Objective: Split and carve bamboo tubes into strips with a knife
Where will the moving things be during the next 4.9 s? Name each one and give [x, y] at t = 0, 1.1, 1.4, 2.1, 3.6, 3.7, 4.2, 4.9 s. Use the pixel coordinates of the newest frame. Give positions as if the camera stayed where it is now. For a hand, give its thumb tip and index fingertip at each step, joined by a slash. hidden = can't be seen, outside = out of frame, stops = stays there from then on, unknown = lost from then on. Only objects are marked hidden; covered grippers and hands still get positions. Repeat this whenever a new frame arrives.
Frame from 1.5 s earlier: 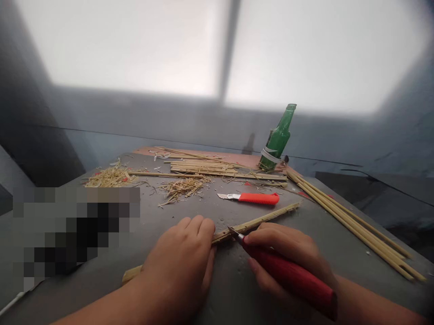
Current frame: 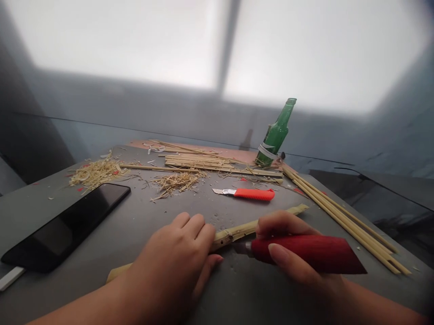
carving knife with dark red handle: [302, 253] [259, 195] [257, 191] [252, 197] [258, 200] [261, 197] [259, 199] [253, 194]
right hand: [262, 242]/[259, 240] [286, 134]/[246, 199] [261, 153]/[245, 200] [260, 161]/[245, 200] [264, 167]/[249, 205] [273, 159]/[258, 200] [265, 164]/[251, 205] [261, 162]/[252, 194]

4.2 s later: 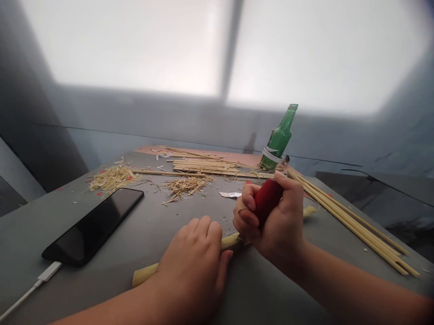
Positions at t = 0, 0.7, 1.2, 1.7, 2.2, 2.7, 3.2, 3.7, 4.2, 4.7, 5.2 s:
carving knife with dark red handle: [264, 202] [259, 197] [252, 195] [256, 203] [254, 198] [254, 199] [255, 199] [267, 190] [255, 198] [255, 198] [258, 195]
right hand: [269, 170]/[257, 207] [265, 167]/[257, 198] [256, 168]/[250, 195] [264, 161]/[251, 206] [261, 165]/[246, 202] [262, 165]/[247, 203] [266, 165]/[248, 204] [274, 152]/[258, 197] [263, 159]/[250, 204] [267, 158]/[247, 204] [266, 159]/[253, 198]

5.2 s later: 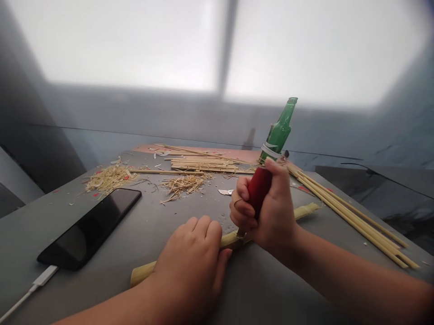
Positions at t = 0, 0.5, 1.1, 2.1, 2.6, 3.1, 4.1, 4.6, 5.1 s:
carving knife with dark red handle: [257, 192] [253, 191] [246, 193] [250, 193] stops
right hand: [265, 155]/[251, 195] [265, 155]/[247, 195] [245, 168]/[245, 191] [255, 164]/[250, 192] [258, 164]/[251, 192] [259, 164]/[251, 191] [257, 167]/[254, 192] [261, 166]/[254, 193] [263, 167]/[253, 194]

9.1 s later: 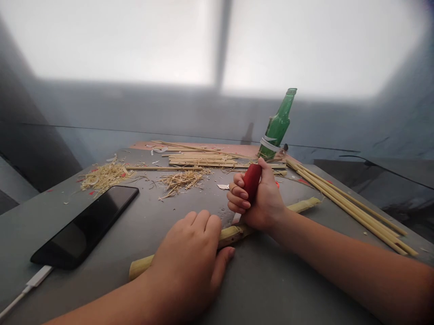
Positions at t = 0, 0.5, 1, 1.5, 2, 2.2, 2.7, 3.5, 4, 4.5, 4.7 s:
split bamboo half tube: [229, 236] [229, 235] [233, 235] [227, 230] [227, 230] [226, 229] [225, 226] [228, 223] [227, 222] [229, 217] [229, 219]
carving knife with dark red handle: [250, 185] [250, 185] [259, 180] [258, 180] [257, 180] [257, 180] [254, 181] [252, 182] [251, 181] [251, 178] [251, 177]
left hand: [226, 246]/[217, 245] [224, 242]/[217, 245] [214, 233]/[209, 249] [210, 232]/[208, 240] [207, 225]/[200, 239] [207, 225]/[201, 239] [204, 224]/[204, 233] [199, 226]/[223, 232] [207, 221]/[224, 209] [211, 231]/[219, 215] [206, 236]/[217, 222]
right hand: [264, 157]/[247, 184] [265, 154]/[247, 184] [270, 152]/[258, 175] [270, 151]/[257, 177] [264, 148]/[257, 180] [265, 147]/[256, 180] [265, 150]/[252, 179] [257, 154]/[249, 181] [257, 153]/[248, 180] stops

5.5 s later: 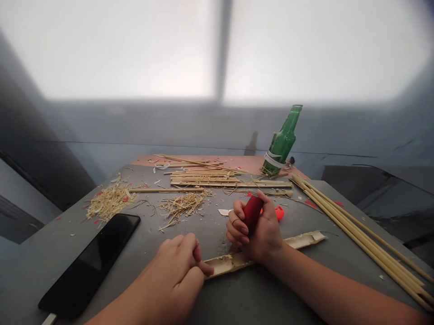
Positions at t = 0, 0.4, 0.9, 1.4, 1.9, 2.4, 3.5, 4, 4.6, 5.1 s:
split bamboo half tube: [226, 264] [225, 265] [224, 264] [225, 265] [226, 269] [226, 272] [227, 279] stops
carving knife with dark red handle: [251, 216] [251, 217] [251, 216] [250, 216] [254, 218] [254, 228] [256, 240] [254, 237] [247, 237] [245, 239]
left hand: [199, 266]/[195, 270] [186, 261]/[180, 273] [172, 256]/[161, 277] [205, 273]/[202, 268] [197, 278]/[202, 276] [211, 286]/[213, 282] [212, 301]/[217, 287] [220, 301]/[216, 295] [220, 295]/[218, 293] [220, 298]/[219, 292]
right hand: [259, 186]/[246, 217] [259, 186]/[246, 218] [258, 186]/[246, 218] [258, 186]/[244, 217] [255, 189]/[251, 220] [257, 192]/[250, 234] [265, 202]/[247, 245] [258, 201]/[244, 243] [247, 199]/[238, 241] [244, 203]/[236, 247]

